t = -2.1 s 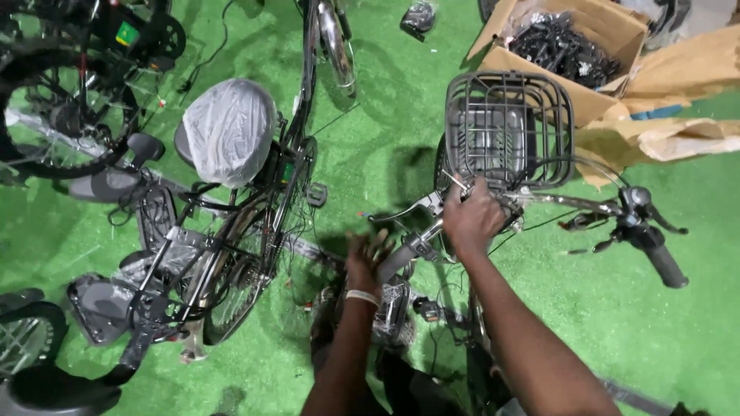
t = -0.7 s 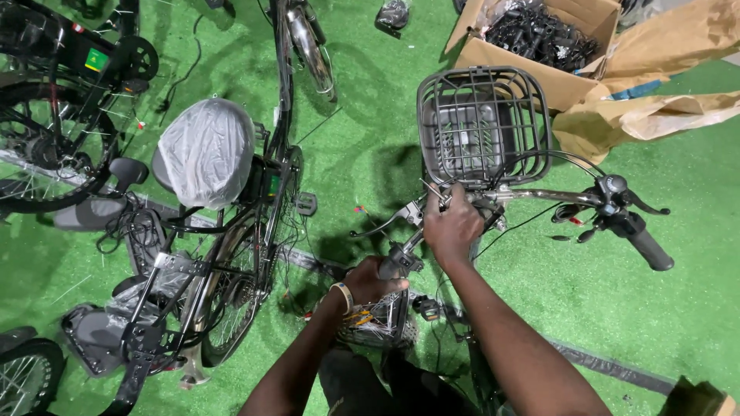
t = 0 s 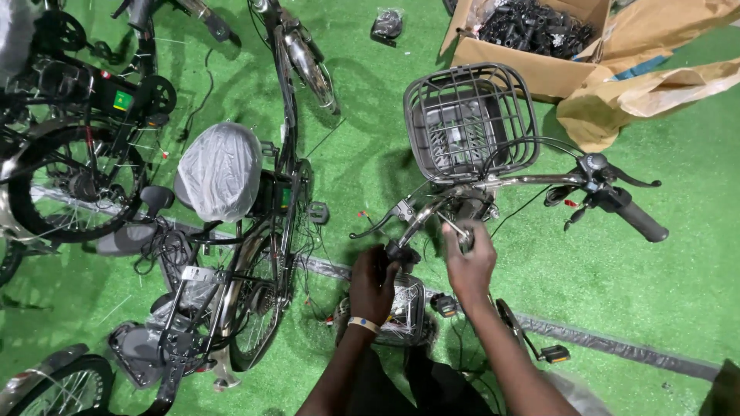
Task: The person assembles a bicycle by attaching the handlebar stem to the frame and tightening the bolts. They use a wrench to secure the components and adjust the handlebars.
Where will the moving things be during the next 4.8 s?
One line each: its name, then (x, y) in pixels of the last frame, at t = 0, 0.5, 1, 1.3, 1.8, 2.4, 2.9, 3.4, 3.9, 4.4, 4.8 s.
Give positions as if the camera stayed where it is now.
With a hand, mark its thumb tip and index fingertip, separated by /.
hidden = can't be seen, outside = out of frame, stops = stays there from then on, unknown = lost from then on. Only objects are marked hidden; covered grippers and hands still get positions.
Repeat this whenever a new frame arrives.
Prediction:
folding hex key multi-tool: (461, 235) (451, 286) (484, 312) (486, 321) (391, 364) (352, 397) (324, 402) (367, 370) (371, 331) (349, 350) (346, 370)
bicycle handlebar with wire basket: (474, 187) (489, 187) (496, 193) (464, 204) (458, 194) stops
left hand: (400, 262)/(385, 249) (402, 257)/(395, 244) (433, 294)/(428, 279) (415, 314)/(412, 300) (389, 335)/(394, 327) (344, 358)/(355, 351) (341, 368)/(350, 361) (370, 351)/(380, 350) (395, 327)/(408, 338) (361, 356)/(370, 355) (361, 370)/(367, 374)
right hand: (444, 229)/(451, 230) (449, 276)/(445, 291) (490, 277)/(485, 277) (504, 303)/(495, 306) (429, 375)/(419, 366) (375, 401)/(378, 394) (316, 411)/(312, 401) (369, 384)/(372, 370) (386, 348)/(383, 316) (363, 374)/(365, 347) (371, 392)/(372, 370)

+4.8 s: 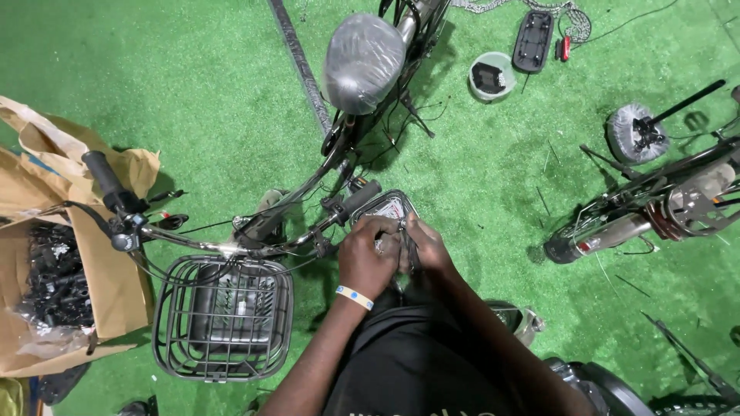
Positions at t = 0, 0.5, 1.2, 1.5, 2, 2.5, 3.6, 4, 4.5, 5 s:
folding hex key multi-tool: (407, 245) (408, 263) (352, 289) (341, 299) (346, 305) (341, 277) (330, 292) (337, 303) (336, 296) (347, 309)
left hand: (394, 236)/(393, 230) (397, 250)/(398, 243) (330, 275)/(333, 266) (326, 283)/(320, 276) (325, 246)/(322, 238) (322, 234)/(318, 231) (313, 243)/(311, 234) (325, 280)/(324, 283) (339, 289)/(330, 285) (346, 297)/(345, 300)
right hand: (411, 215)/(398, 223) (407, 236)/(406, 244) (336, 290)/(339, 278) (329, 294)/(331, 289) (348, 268)/(341, 266) (344, 254)/(340, 249) (337, 266)/(333, 260) (367, 282)/(361, 281) (359, 275)/(353, 271) (357, 274)/(353, 268)

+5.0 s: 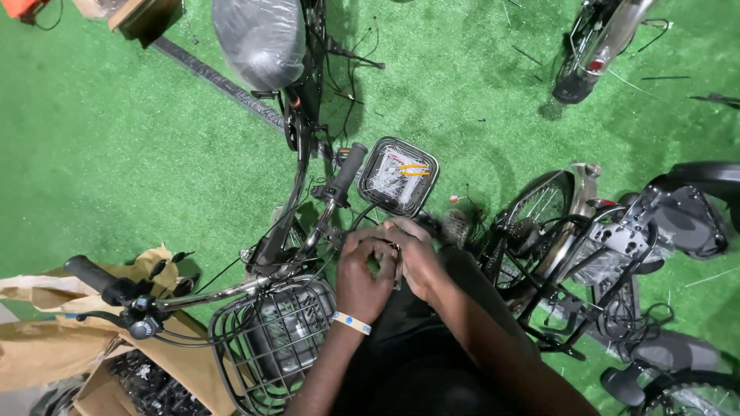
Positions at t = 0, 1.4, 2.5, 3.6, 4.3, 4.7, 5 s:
folding hex key multi-tool: (398, 266) (346, 256) (345, 261) (345, 242) (392, 257) (374, 249) (365, 245)
left hand: (388, 255)/(388, 258) (326, 222)/(321, 188) (326, 223)/(325, 191) (332, 225)/(330, 192) (357, 248)/(358, 246) (375, 255)/(374, 251) (359, 254)/(364, 251)
right hand: (386, 228)/(380, 226) (343, 218)/(344, 222) (345, 218)/(345, 227) (341, 217)/(335, 221) (411, 224)/(400, 226) (398, 220)/(383, 233) (391, 217)/(373, 223)

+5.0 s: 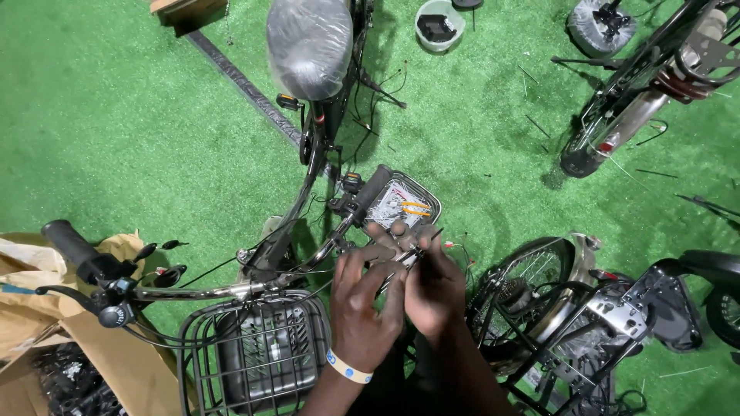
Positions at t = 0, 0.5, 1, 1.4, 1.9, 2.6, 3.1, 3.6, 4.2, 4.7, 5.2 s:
folding hex key multi-tool: (404, 261) (400, 262) (396, 289) (403, 305) (404, 306) (392, 307) (355, 281) (356, 277) (349, 280) stops
left hand: (398, 269)/(403, 267) (391, 259)/(390, 258) (373, 262)/(380, 255) (362, 263)/(368, 255) (366, 273)/(366, 265) (365, 270)/(368, 269) (351, 231)/(346, 200) stops
right hand: (434, 238)/(416, 240) (413, 252)/(406, 254) (392, 247)/(386, 249) (380, 253)/(374, 272) (382, 258)/(377, 269) (379, 274)/(375, 276) (358, 240)/(362, 244) (363, 229)/(360, 235) (362, 234)/(361, 241) (362, 227)/(360, 235) (365, 229)/(362, 235)

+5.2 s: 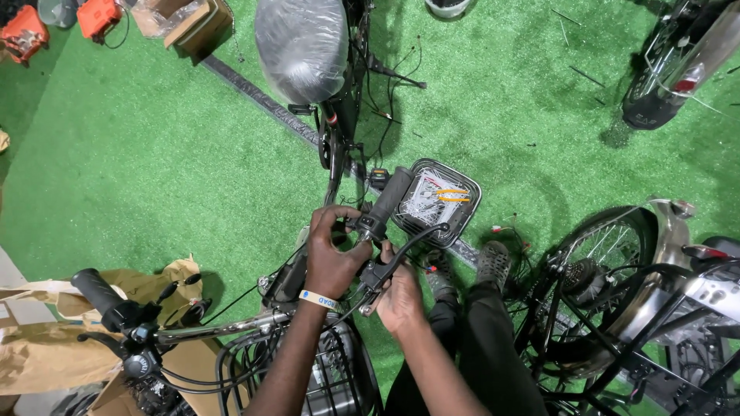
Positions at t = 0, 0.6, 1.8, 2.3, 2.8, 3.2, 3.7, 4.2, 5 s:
folding hex key multi-tool: (372, 299) (372, 295) (376, 283) (377, 275) (389, 292) (384, 288) (375, 273) (388, 284) (381, 268)
bicycle handlebar with wire basket: (268, 320) (272, 320) (269, 318) (276, 314) (287, 305) (287, 307) (282, 306) (278, 312) (266, 314)
left hand: (364, 244)/(355, 215) (365, 245)/(355, 216) (367, 244)/(355, 216) (366, 245)/(356, 217) (361, 259)/(351, 246) (369, 237)/(362, 207) (365, 233)/(359, 205) (367, 205)/(357, 203) (347, 203)/(367, 203)
right hand: (383, 242)/(381, 249) (382, 239)/(381, 261) (384, 237)/(383, 238) (368, 243)/(377, 236) (384, 243)/(382, 239) (385, 241)/(383, 238) (383, 239)/(380, 240) (391, 226)/(379, 226) (364, 210)/(371, 223)

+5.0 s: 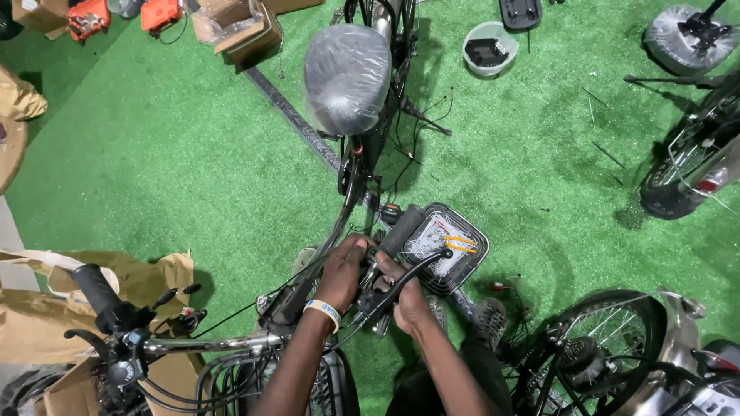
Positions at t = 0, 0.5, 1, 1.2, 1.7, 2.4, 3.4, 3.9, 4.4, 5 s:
folding hex key multi-tool: (383, 317) (394, 323) (391, 340) (400, 335) (420, 342) (410, 327) (381, 337) (377, 326) (380, 326) (419, 317)
bicycle handlebar with wire basket: (261, 343) (264, 347) (281, 345) (281, 345) (265, 339) (260, 339) stops
left hand: (362, 243)/(380, 246) (362, 243)/(380, 247) (354, 253)/(352, 242) (379, 326)/(390, 325) (374, 290)/(381, 279) (366, 305)/(385, 275) (368, 281)/(368, 274) (377, 279)/(372, 271) (375, 291)/(375, 284) (410, 321)/(413, 318)
right hand: (378, 255)/(382, 268) (378, 248)/(386, 280) (407, 295)/(389, 293) (397, 290)/(384, 287) (428, 303)/(418, 302) (418, 293)/(418, 291) (390, 293)/(383, 284) (381, 287)/(376, 288) (389, 287)/(384, 284) (458, 296)/(451, 299)

